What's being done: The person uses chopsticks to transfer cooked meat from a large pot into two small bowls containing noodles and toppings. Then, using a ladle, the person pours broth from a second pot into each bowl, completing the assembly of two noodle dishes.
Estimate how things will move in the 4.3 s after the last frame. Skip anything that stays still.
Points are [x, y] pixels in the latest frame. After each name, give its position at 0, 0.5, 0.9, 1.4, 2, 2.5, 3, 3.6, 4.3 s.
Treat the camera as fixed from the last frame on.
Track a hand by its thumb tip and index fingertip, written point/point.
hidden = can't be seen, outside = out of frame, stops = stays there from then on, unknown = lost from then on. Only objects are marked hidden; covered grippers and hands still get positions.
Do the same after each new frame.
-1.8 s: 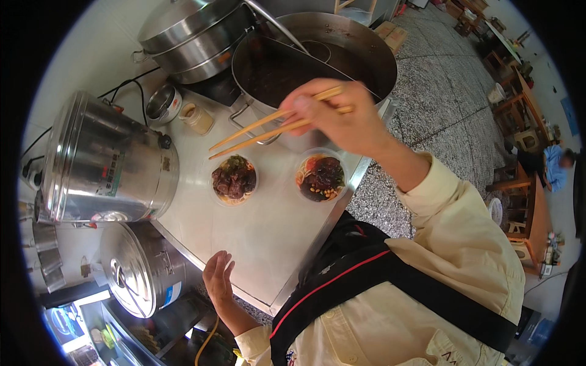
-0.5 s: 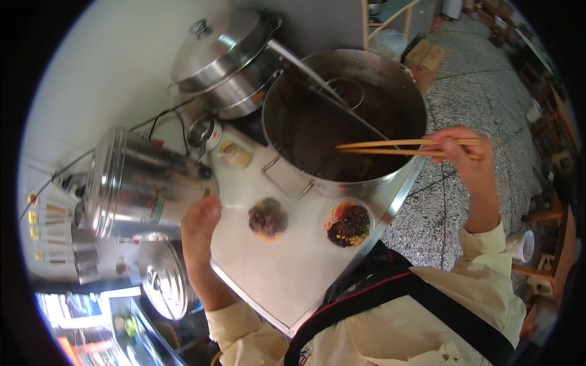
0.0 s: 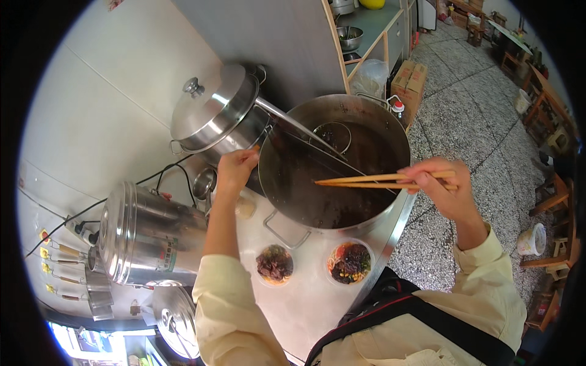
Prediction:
pair of long wooden chopsticks: [385, 181] [413, 172] [402, 173] [377, 157] [338, 173] [327, 196] [347, 183] [345, 173] [342, 177]
wire strainer basket with dark red handle: [277, 151] [281, 150] [297, 172] [294, 166] [293, 171] [295, 173] [298, 180] [300, 183] [301, 184]
left hand: [255, 158]/[254, 157] [270, 130]/[263, 132] [256, 135]/[253, 139] [257, 125]/[253, 130] [260, 124]/[260, 132] [245, 123]/[248, 132] [247, 123]/[251, 132] [252, 123]/[254, 137] [253, 125]/[255, 134]
right hand: [420, 175]/[410, 173] [454, 169]/[443, 170] [445, 168]/[434, 168] [404, 150]/[395, 148] [353, 178]/[348, 172] [348, 213]/[339, 208] [363, 192]/[358, 184] [361, 168]/[353, 165] [363, 171]/[355, 169]

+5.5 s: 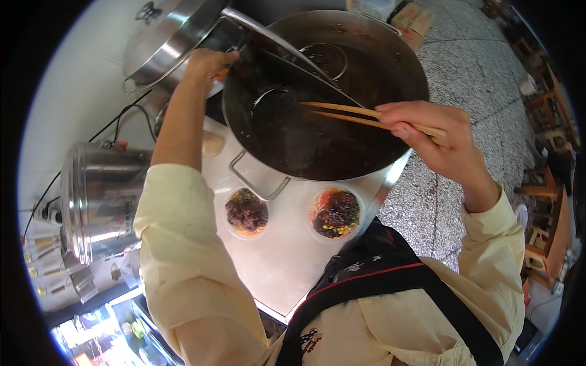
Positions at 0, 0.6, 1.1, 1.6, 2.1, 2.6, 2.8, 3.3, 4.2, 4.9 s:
pair of long wooden chopsticks: [374, 118] [365, 127] [276, 228] [259, 220] [251, 228] [255, 224] [251, 229] [242, 270] [282, 249] [179, 189]
wire strainer basket with dark red handle: [273, 108] [254, 64] stops
domed steel pot lid with knob: [167, 32] [167, 32] [167, 32] [167, 32] [167, 32] [167, 32] [167, 32] [167, 32] [184, 24] hidden
left hand: [238, 55]/[229, 63] [174, 121]/[176, 114] [233, 314]/[234, 308] [262, 328]/[263, 323] [235, 326]/[236, 319] [225, 307]/[224, 297] [215, 293]/[214, 280] [127, 96]/[128, 80] outside unknown
right hand: [395, 126]/[388, 117] [403, 129]/[393, 119] [313, 222]/[304, 214] [279, 213]/[275, 207] [265, 226]/[264, 218] [270, 221]/[269, 214] [273, 227]/[271, 220] [261, 292]/[263, 281] [333, 294]/[334, 279] [250, 272]/[256, 189]

